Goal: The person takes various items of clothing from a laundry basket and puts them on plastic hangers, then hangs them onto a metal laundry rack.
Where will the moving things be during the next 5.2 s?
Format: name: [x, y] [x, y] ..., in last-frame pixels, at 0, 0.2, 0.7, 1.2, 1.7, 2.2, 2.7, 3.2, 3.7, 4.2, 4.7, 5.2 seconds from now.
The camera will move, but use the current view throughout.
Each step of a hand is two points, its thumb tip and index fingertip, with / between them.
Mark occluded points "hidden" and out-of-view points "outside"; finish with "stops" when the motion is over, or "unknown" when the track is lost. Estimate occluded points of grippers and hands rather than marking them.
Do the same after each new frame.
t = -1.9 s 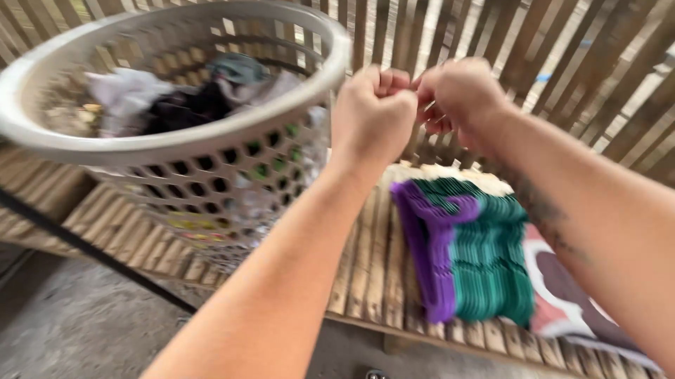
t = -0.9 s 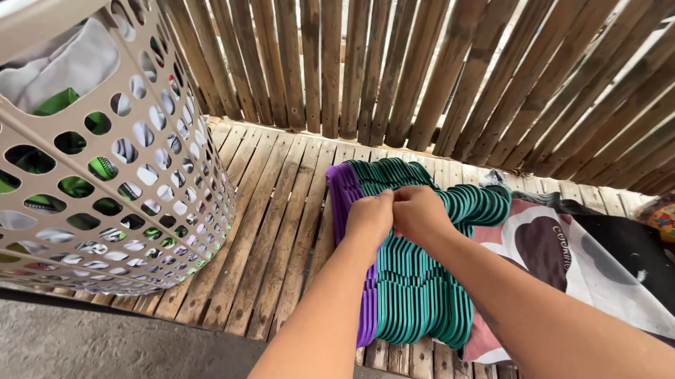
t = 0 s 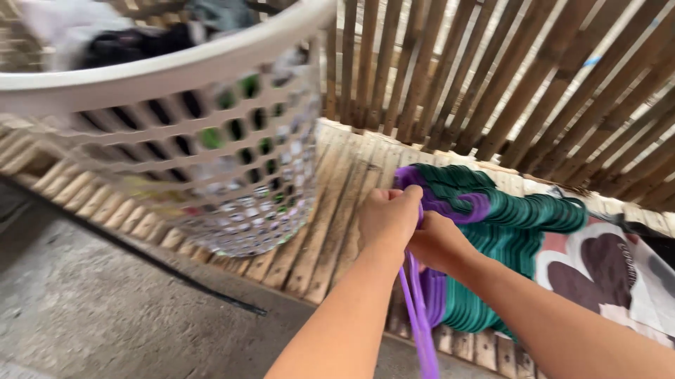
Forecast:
purple plastic hanger: [413, 276] [351, 285] hidden hidden hidden outside hidden hidden hidden hidden hidden hidden
black T-shirt: [137, 44] [137, 44] [137, 44] [137, 44] [137, 44] [137, 44] [137, 44] [137, 44] [169, 39] outside outside outside
left hand: [415, 192]/[402, 202] [330, 196]/[323, 203] outside unknown
right hand: [400, 238]/[408, 246] [347, 263]/[343, 258] outside outside outside outside outside outside/[140, 6] outside outside unknown

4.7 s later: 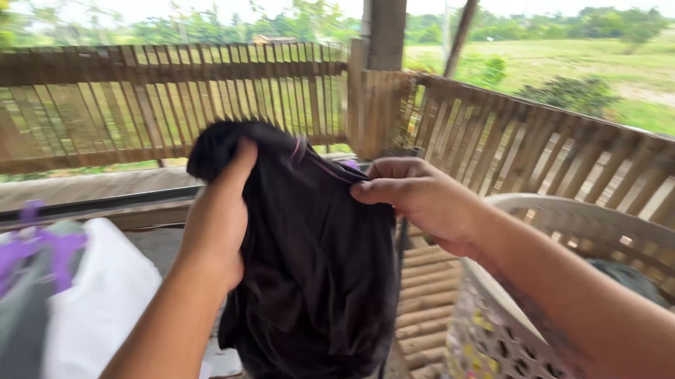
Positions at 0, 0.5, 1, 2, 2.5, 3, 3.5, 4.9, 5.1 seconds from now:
purple plastic hanger: [351, 165] [351, 165] [351, 165] [351, 165] [351, 165] [351, 165] [362, 209] [347, 91] [299, 165]
black T-shirt: [311, 258] [233, 312] [253, 350] [268, 334] [238, 332] [307, 321] [290, 311] [228, 326] [232, 320]
left hand: [244, 137]/[271, 160] [147, 255]/[153, 252] [171, 300]/[184, 308] [192, 269]/[203, 245] [144, 279]/[161, 236] [286, 213]/[283, 195] [310, 202]/[310, 195] [273, 160]/[291, 155] [195, 153]/[210, 141]
right hand: [357, 192]/[368, 200] [297, 235]/[309, 232] [338, 203]/[348, 210] [386, 266]/[351, 236] [327, 253]/[318, 254] [358, 231]/[348, 236] [364, 226]/[386, 204] [306, 134]/[299, 126] [296, 200]/[288, 192]

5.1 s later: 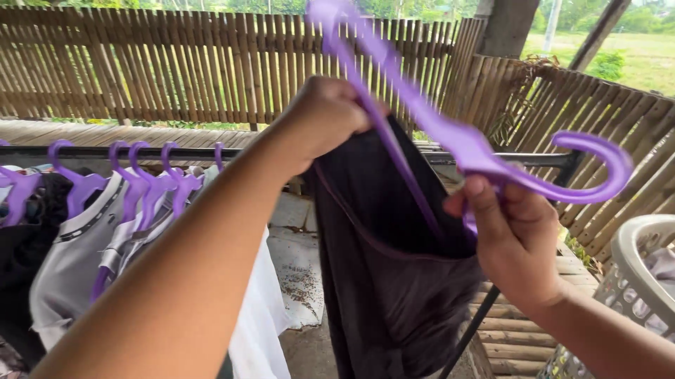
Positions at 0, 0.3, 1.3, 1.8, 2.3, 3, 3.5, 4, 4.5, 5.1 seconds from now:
purple plastic hanger: [464, 149] [443, 180] [431, 208] [390, 174] [386, 192] [288, 201] [260, 223] [213, 224] [157, 182] [97, 196]
black T-shirt: [395, 279] [407, 316] [458, 333] [418, 306] [414, 325] [262, 271] [191, 267] [139, 237] [86, 257] [43, 253]
bunch of shirts on purple hangers: [132, 247] [132, 247] [132, 247] [132, 247] [132, 247] [132, 247] [132, 247] [100, 240] [57, 244] [29, 271]
left hand: [369, 125]/[381, 116] [304, 184]/[302, 173] [436, 244]/[418, 207] [368, 182]/[354, 153] [346, 189]/[364, 164] [317, 151]/[306, 131] [281, 166]/[282, 137] [229, 173]/[233, 145] [146, 174]/[147, 144] [166, 173]/[160, 145]
right hand: [481, 183]/[468, 174] [476, 204]/[468, 218] [452, 216]/[458, 232] [506, 265]/[532, 267] [414, 236]/[407, 226] [298, 212]/[297, 199] [299, 183]/[290, 175] [318, 185]/[308, 140] [324, 185]/[311, 143] [323, 189]/[315, 147]

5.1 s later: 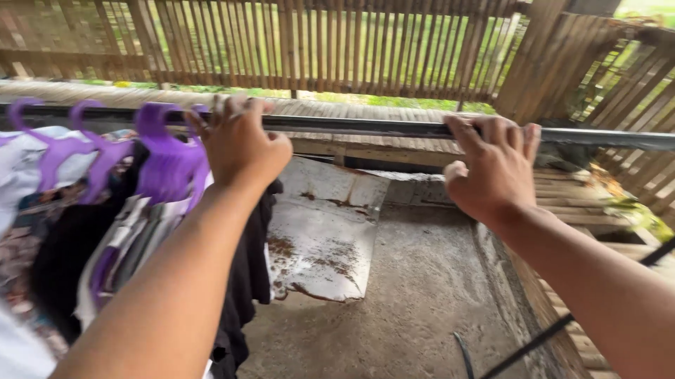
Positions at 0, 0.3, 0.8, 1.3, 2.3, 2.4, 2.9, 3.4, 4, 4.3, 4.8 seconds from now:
purple plastic hanger: hidden hidden hidden hidden outside outside outside outside [622, 223] [598, 209] [606, 185]
left hand: [269, 143]/[261, 109] [407, 130]/[404, 111] outside unknown
right hand: [458, 169]/[451, 117] [489, 172]/[488, 121] outside unknown

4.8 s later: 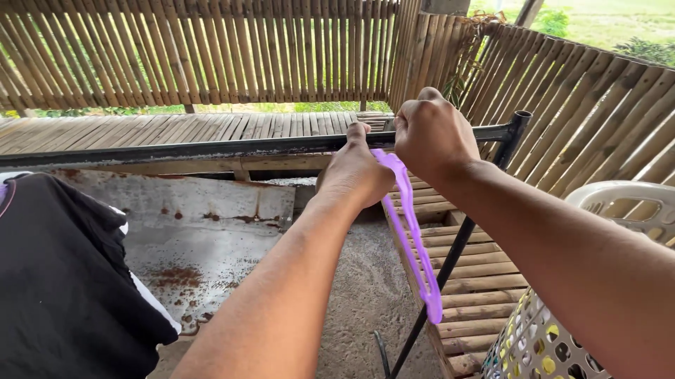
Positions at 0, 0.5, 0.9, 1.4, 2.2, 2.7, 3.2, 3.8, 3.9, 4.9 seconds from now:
pink and white tie-dye pants: [645, 281] [645, 281] [645, 281] outside outside outside [400, 332] [68, 290] [13, 293] [301, 321]
left hand: [385, 170]/[360, 125] [517, 130]/[486, 116] outside [660, 264]/[650, 245] outside/[649, 217] outside [376, 25]/[442, 46] outside/[12, 170] outside [289, 280]/[294, 265]
right hand: [400, 124]/[405, 127] [537, 129]/[525, 119] outside outside/[671, 301] outside outside/[661, 158] [475, 0]/[412, 51] [123, 295]/[150, 267] [63, 343]/[107, 282] [278, 209]/[271, 214]

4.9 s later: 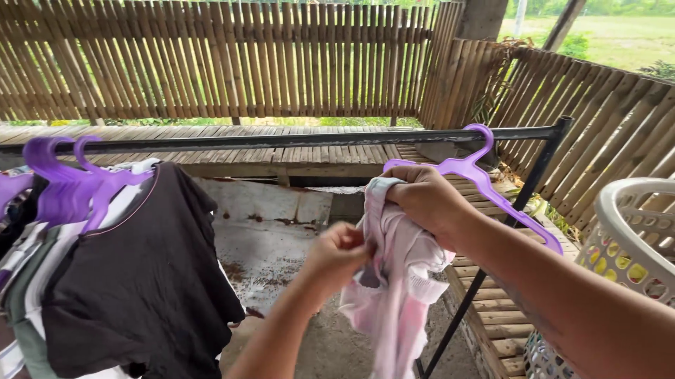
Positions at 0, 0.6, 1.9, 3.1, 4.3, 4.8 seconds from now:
pink and white tie-dye pants: [399, 268] [423, 305] [393, 302] [343, 266] [354, 264] [365, 286]
left hand: [374, 248]/[369, 241] [360, 225]/[379, 208] [388, 217]/[406, 208] [239, 183]/[248, 180] [242, 191]/[257, 179] [345, 166]/[338, 149]
right hand: [376, 187]/[370, 191] [448, 276]/[449, 273] [387, 228]/[385, 205] [437, 164]/[425, 171] [454, 173]/[443, 173] [447, 181]/[455, 190]

